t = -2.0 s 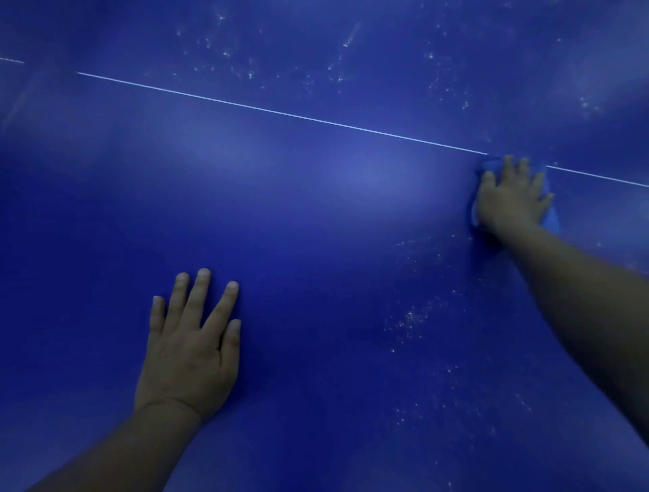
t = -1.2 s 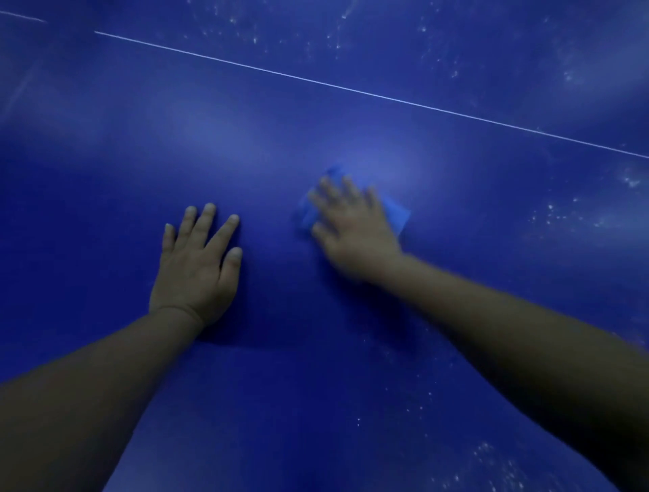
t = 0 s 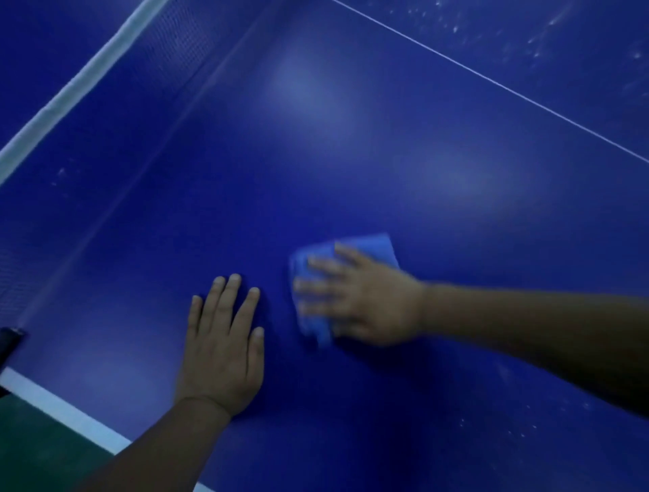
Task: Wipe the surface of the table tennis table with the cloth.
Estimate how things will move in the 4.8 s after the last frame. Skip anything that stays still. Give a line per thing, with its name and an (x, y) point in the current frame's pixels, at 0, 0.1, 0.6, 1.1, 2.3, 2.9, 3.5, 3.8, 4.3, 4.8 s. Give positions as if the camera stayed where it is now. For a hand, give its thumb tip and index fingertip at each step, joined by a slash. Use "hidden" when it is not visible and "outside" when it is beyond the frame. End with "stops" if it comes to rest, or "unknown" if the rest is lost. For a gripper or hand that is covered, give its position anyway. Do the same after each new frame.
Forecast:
blue cleaning cloth: (343, 283) (380, 311) (458, 354) (522, 231) (467, 426) outside outside outside outside outside
left hand: (255, 324)/(249, 288) (256, 325)/(249, 288) (255, 328)/(245, 291) (257, 326)/(246, 289) (262, 354)/(258, 296) (261, 479)/(276, 419) stops
right hand: (333, 317)/(306, 293) (373, 351)/(343, 328) (428, 380)/(409, 342) (486, 220)/(494, 191) (426, 420)/(435, 373) outside/(373, 459) outside outside outside outside

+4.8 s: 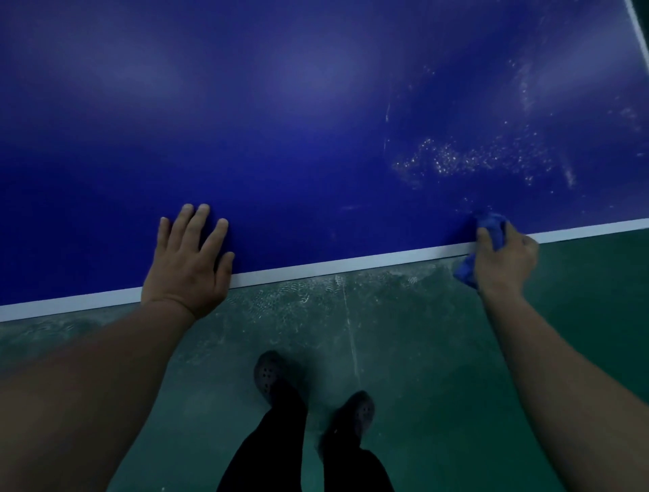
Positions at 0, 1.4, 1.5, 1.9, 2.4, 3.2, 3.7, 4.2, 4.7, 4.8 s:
blue cleaning cloth: (485, 250) (361, 162) (350, 136) (300, 202) (338, 149) (242, 221) (267, 197) (364, 215) (469, 216) (440, 214)
left hand: (228, 252)/(217, 221) (229, 253)/(219, 222) (229, 253)/(219, 223) (220, 249)/(212, 220) (142, 254)/(128, 229) (142, 256)/(128, 229) (142, 255)/(127, 228) (144, 255)/(122, 227) (312, 229)/(290, 201) (311, 230)/(288, 204)
right hand: (481, 229)/(502, 224) (357, 170)/(368, 137) (344, 135)/(363, 106) (301, 181)/(289, 157) (311, 141)/(319, 124) (228, 234)/(211, 209) (240, 203)/(242, 176) (349, 205)/(360, 177) (459, 206)/(472, 187) (426, 206)/(436, 185)

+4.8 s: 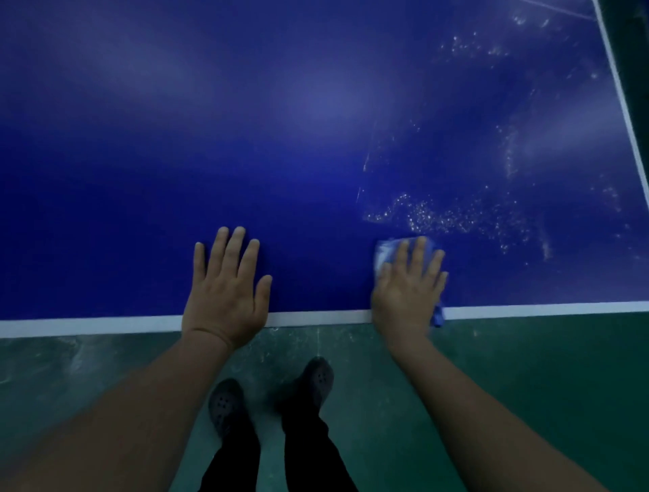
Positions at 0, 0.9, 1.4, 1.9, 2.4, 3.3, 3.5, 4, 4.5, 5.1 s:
blue cleaning cloth: (408, 274) (396, 256) (400, 248) (368, 157) (391, 37) (484, 4) outside (494, 18) (473, 12) (412, 34)
left hand: (265, 275)/(248, 243) (263, 276)/(246, 242) (267, 278)/(249, 242) (294, 184)/(283, 164) (337, 68)/(316, 44) (329, 81)/(314, 61) (330, 80)/(315, 61) stops
right hand: (393, 264)/(408, 242) (380, 249)/(385, 221) (375, 242)/(379, 215) (349, 170)/(334, 148) (375, 40)/(362, 31) outside outside (482, 5)/outside (460, 2)/outside (399, 50)/(384, 38)

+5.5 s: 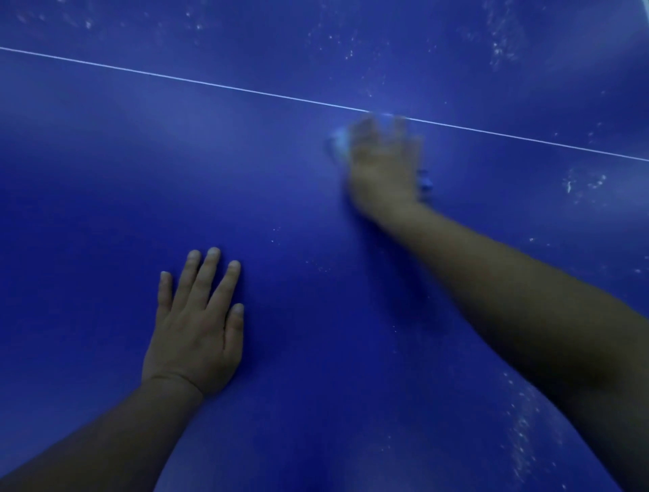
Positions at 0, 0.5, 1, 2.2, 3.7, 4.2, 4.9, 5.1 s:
blue cleaning cloth: (377, 160) (288, 208) (428, 183) (360, 427) outside outside outside outside
left hand: (235, 304)/(228, 262) (230, 300)/(217, 258) (230, 301)/(217, 261) outside/(145, 447) outside outside outside outside
right hand: (358, 157)/(360, 128) (273, 234)/(255, 211) (405, 174)/(408, 148) (333, 452)/(317, 404) outside outside outside outside/(371, 462)

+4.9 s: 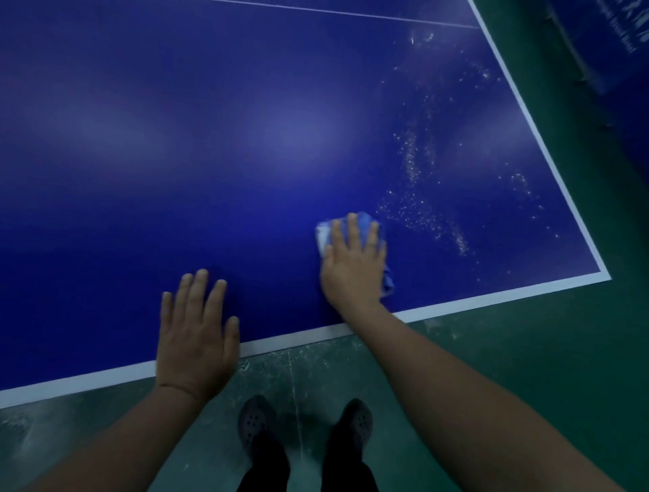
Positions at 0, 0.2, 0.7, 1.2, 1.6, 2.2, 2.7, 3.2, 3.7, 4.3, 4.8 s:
blue cleaning cloth: (354, 253) (337, 204) (409, 249) (470, 244) (343, 190) (332, 218) (436, 254) (419, 238) (390, 137) (429, 182) (439, 175)
left hand: (231, 317)/(215, 283) (303, 301)/(287, 270) (305, 301)/(284, 275) (306, 303)/(284, 276) (305, 299)/(285, 273) (231, 318)/(218, 295) (269, 312)/(261, 289) (343, 287)/(321, 259) stops
right hand: (333, 243)/(342, 219) (320, 204)/(326, 179) (395, 248)/(400, 223) (453, 236)/(462, 218) (325, 201)/(313, 182) (309, 222)/(303, 195) (417, 248)/(430, 224) (398, 239)/(396, 217) (379, 137)/(380, 112) (420, 190)/(409, 165) (426, 181)/(419, 156)

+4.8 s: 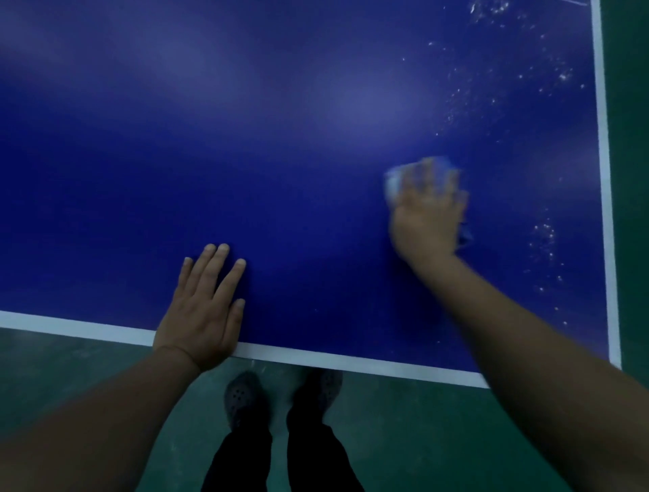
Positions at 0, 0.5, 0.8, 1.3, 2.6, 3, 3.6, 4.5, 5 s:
blue cleaning cloth: (426, 199) (442, 228) (405, 309) (345, 304) (404, 38) (399, 3) (440, 9) (462, 37) (479, 11)
left hand: (240, 296)/(235, 258) (239, 295)/(235, 258) (240, 296)/(236, 256) (240, 298)/(237, 257) (331, 103)/(309, 83) (324, 113)/(307, 99) (326, 115)/(307, 102) (328, 110)/(308, 96) (328, 109)/(307, 94)
right hand: (404, 202)/(410, 168) (418, 222)/(432, 194) (379, 313)/(383, 279) (315, 320)/(315, 284) (386, 46)/(374, 30) outside (425, 2)/outside (443, 52)/(433, 35) (457, 7)/outside

